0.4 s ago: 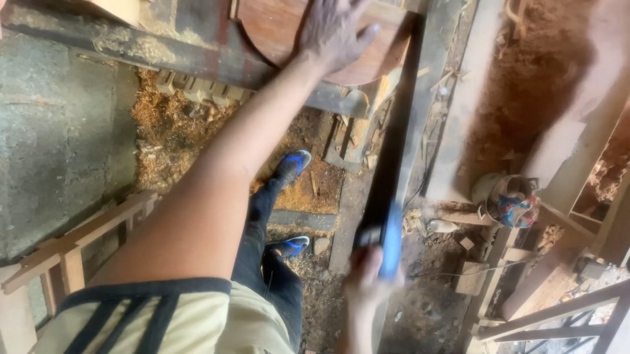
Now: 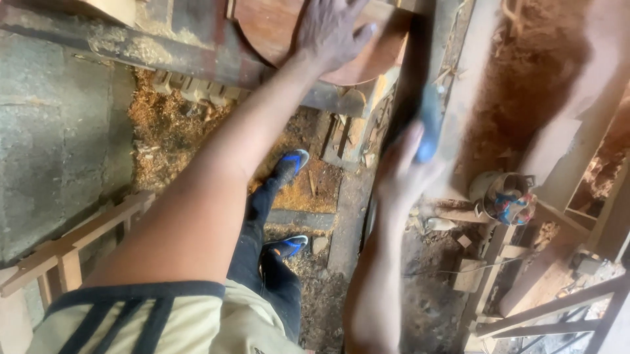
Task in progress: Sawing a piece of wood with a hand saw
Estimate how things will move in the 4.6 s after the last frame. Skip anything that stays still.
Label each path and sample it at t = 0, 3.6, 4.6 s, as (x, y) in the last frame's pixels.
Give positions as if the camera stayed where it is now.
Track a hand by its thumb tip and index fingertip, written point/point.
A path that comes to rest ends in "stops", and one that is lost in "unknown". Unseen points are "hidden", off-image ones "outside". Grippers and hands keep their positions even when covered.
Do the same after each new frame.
hand saw with blue handle: (421, 84) (411, 108) (394, 167)
right hand: (416, 137)/(396, 142) (401, 166)/(388, 165) (382, 258)/(362, 275)

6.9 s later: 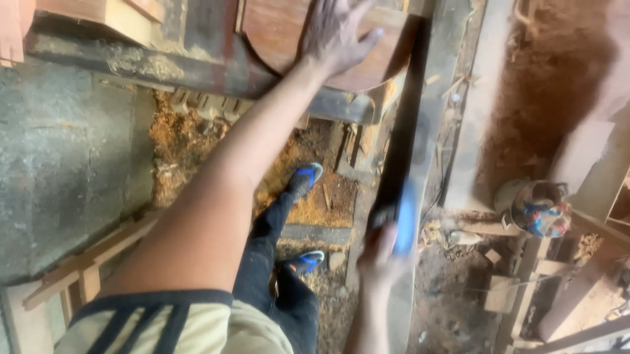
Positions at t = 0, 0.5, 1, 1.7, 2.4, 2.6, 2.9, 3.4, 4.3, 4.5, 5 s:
hand saw with blue handle: (406, 152) (415, 121) (429, 80) (412, 126) (430, 60) (408, 123) (403, 151) (393, 183) (423, 90) (394, 182) (398, 160)
right hand: (395, 223)/(387, 228) (406, 178)/(415, 158) (414, 137)/(418, 126) (394, 190)/(408, 169) (416, 105)/(399, 113) (394, 189)/(386, 195) (391, 218)/(396, 203) (375, 268)/(372, 270) (407, 146)/(418, 127) (376, 274)/(362, 270) (383, 245)/(372, 249)

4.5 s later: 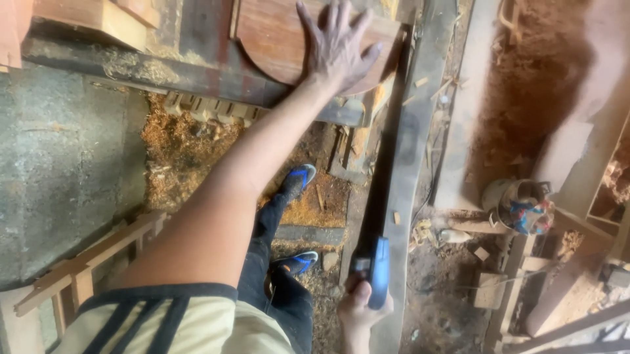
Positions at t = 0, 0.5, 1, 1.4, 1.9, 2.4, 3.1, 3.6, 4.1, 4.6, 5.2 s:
hand saw with blue handle: (385, 187) (388, 165) (399, 147) (421, 74) (410, 96) (394, 157) (385, 188) (386, 174) (389, 150) (409, 110) (438, 150)
half-round wooden board: (317, 45) (317, 39) (314, 45) (317, 49) (317, 49) (317, 39) (315, 46) (316, 42) (318, 47) (323, 40) (330, 42)
left hand: (381, 44)/(367, 8) (380, 42)/(368, 8) (380, 39)/(366, 7) (379, 42)/(366, 7) (379, 42)/(363, 11) (381, 39)/(368, 3) (379, 40)/(367, 3) (381, 41)/(368, 1) (381, 40)/(368, 7) (387, 41)/(381, 7) (349, 22)/(330, 6)
right hand: (370, 274)/(357, 271) (376, 246)/(366, 251) (392, 217)/(376, 229) (415, 119)/(396, 127) (412, 149)/(401, 147) (385, 238)/(379, 237) (377, 277)/(373, 268) (375, 259)/(367, 254) (378, 226)/(376, 222) (386, 180)/(390, 163) (412, 238)/(399, 232)

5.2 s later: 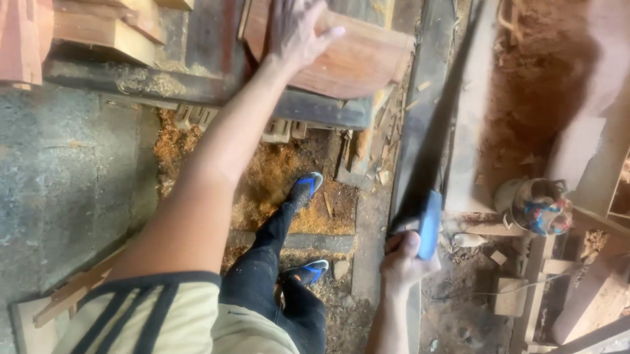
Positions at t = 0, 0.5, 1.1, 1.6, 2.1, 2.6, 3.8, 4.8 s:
hand saw with blue handle: (436, 148) (400, 157) (394, 139) (386, 175) (400, 117) (405, 91) (406, 80) (404, 101)
half-round wooden board: (327, 51) (317, 53) (315, 51) (315, 51) (316, 47) (313, 55) (313, 47) (314, 62)
left hand: (343, 31)/(325, 17) (337, 33)/(314, 27) (371, 40)/(355, 19) (368, 38)/(356, 15) (366, 37)/(357, 15) (366, 40)/(353, 24) (365, 37)/(356, 19) (367, 41)/(357, 25)
right hand: (415, 236)/(403, 232) (399, 229)/(380, 238) (380, 207)/(372, 214) (371, 274)/(364, 270) (384, 179)/(377, 178) (395, 140)/(384, 143) (398, 130)/(387, 145) (394, 146)/(381, 158)

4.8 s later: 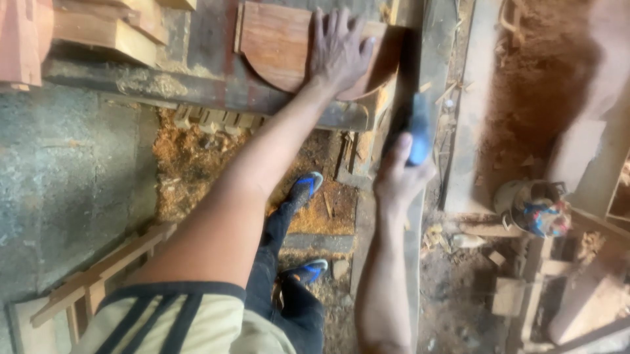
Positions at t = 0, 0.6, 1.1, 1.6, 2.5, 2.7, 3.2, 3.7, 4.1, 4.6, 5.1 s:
hand saw with blue handle: (413, 93) (417, 71) (419, 66) (390, 182) (411, 96) (387, 177) (392, 155) (426, 40) (388, 184) (391, 164) (424, 77)
half-round wooden board: (318, 51) (318, 45) (319, 35) (318, 35) (316, 35) (317, 38) (320, 47) (319, 40) (320, 42) (319, 40) (319, 48)
right hand: (402, 140)/(388, 152) (410, 124)/(392, 139) (413, 121)/(398, 130) (376, 267)/(374, 268) (397, 161)/(393, 156) (375, 270)/(367, 272) (381, 225)/(372, 237) (427, 71)/(405, 90) (370, 272)/(372, 261) (378, 245)/(384, 233) (415, 124)/(400, 131)

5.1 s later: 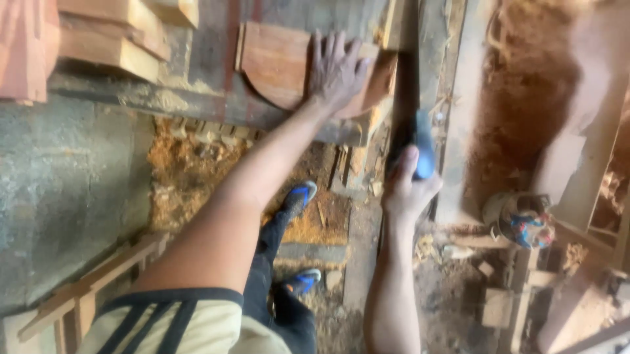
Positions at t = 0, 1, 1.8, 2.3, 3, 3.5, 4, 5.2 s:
hand saw with blue handle: (415, 103) (408, 95) (401, 150) (463, 181) (412, 180) (425, 159) (426, 147) (384, 188)
half-round wooden board: (317, 70) (315, 62) (321, 57) (323, 63) (321, 62) (322, 64) (321, 66) (316, 66)
left hand: (367, 53)/(359, 37) (367, 52)/(358, 35) (374, 51)/(373, 28) (364, 59)/(348, 29) (357, 52)/(340, 27) (373, 64)/(361, 22) (372, 65)/(353, 32) (372, 64)/(356, 28)
right hand: (408, 147)/(393, 152) (402, 142)/(397, 136) (393, 204)/(380, 213) (433, 285)/(422, 266) (399, 254)/(382, 267) (412, 241)/(395, 249) (405, 219)/(406, 214) (372, 258)/(365, 271)

